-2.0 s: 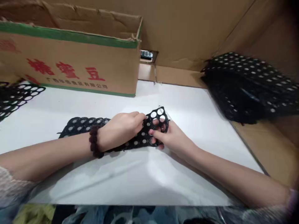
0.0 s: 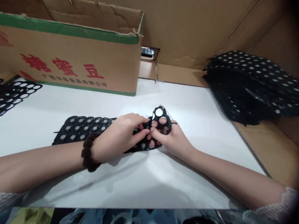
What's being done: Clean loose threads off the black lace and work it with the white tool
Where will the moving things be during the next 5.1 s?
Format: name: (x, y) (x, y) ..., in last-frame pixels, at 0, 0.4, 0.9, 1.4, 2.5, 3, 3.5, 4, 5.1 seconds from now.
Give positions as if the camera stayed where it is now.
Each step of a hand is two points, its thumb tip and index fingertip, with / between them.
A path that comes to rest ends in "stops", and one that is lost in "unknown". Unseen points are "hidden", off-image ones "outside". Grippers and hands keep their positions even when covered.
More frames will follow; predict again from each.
black perforated lace strip: (112, 132) (111, 132) (111, 132) (112, 132) (117, 129) (119, 133) (119, 133) (125, 138) (121, 135)
left hand: (148, 129)/(151, 125) (146, 132)/(145, 133) (144, 132)/(147, 131) (145, 129)/(144, 133) (132, 139)/(139, 140) (130, 101)/(130, 99) (141, 79)/(131, 72) (148, 124)/(143, 126) (148, 111)/(138, 109)
right hand: (151, 129)/(154, 130) (149, 132)/(150, 134) (148, 135)/(148, 137) (148, 130)/(150, 133) (153, 121)/(152, 120) (159, 110)/(157, 116) (156, 119)/(159, 124) (155, 124)/(153, 125) (159, 123)/(153, 123)

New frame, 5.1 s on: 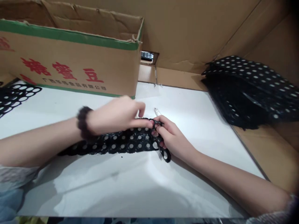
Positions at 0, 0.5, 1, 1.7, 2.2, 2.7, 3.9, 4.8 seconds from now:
black perforated lace strip: (119, 140) (114, 136) (118, 138) (121, 141) (116, 135) (118, 137) (124, 130) (124, 126)
right hand: (157, 127)/(151, 127) (156, 129)/(154, 124) (151, 127)/(154, 134) (150, 128)/(152, 137) (150, 128)/(157, 135) (149, 131)/(156, 138) stops

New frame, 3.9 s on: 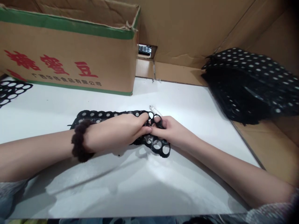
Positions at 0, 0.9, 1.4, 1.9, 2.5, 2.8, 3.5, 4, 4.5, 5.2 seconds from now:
black perforated lace strip: (121, 128) (121, 123) (120, 128) (126, 131) (128, 140) (125, 139) (122, 132) (125, 136) stops
small black ring: hidden hidden hidden hidden hidden hidden hidden (137, 123) (127, 109) hidden
left hand: (148, 127)/(140, 130) (151, 135)/(139, 143) unknown
right hand: (148, 129)/(153, 132) (147, 127)/(154, 134) (147, 134)/(153, 135) (153, 123)/(152, 129) (150, 126)/(147, 128) (151, 125)/(147, 127) (150, 134)/(147, 130) (151, 129)/(150, 126) (152, 132)/(151, 126) (149, 138)/(150, 127)

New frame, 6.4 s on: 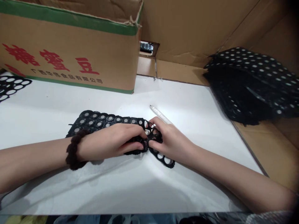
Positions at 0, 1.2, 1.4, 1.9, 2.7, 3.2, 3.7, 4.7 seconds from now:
black perforated lace strip: (123, 129) (126, 138) (131, 143) (132, 147) (131, 149) (132, 152) (132, 151) (134, 138)
right hand: (152, 141)/(149, 131) (157, 143)/(160, 140) (148, 129)/(151, 130) (147, 129)/(148, 137) (148, 143)/(157, 144) (148, 145)/(152, 148) (146, 141)/(155, 146) (150, 143)/(155, 146)

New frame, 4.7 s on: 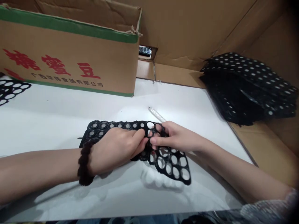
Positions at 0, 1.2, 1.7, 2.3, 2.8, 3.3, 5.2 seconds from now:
black perforated lace strip: (135, 140) (135, 134) (141, 137) (144, 132) (143, 134) (139, 138) (142, 135)
right hand: (151, 145)/(156, 148) (151, 149)/(152, 147) (148, 146)/(150, 146) (150, 146)/(148, 141) (155, 145)/(154, 147) (147, 142)/(151, 146) (154, 123)/(154, 128)

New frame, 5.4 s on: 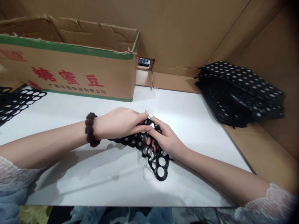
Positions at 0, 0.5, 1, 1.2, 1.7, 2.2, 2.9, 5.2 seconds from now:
right hand: (145, 127)/(144, 128) (147, 124)/(149, 131) (147, 128)/(148, 127) (147, 128)/(146, 124) (151, 130)/(149, 126) (145, 126)/(146, 130) (147, 132)/(148, 130) (140, 143)/(144, 140)

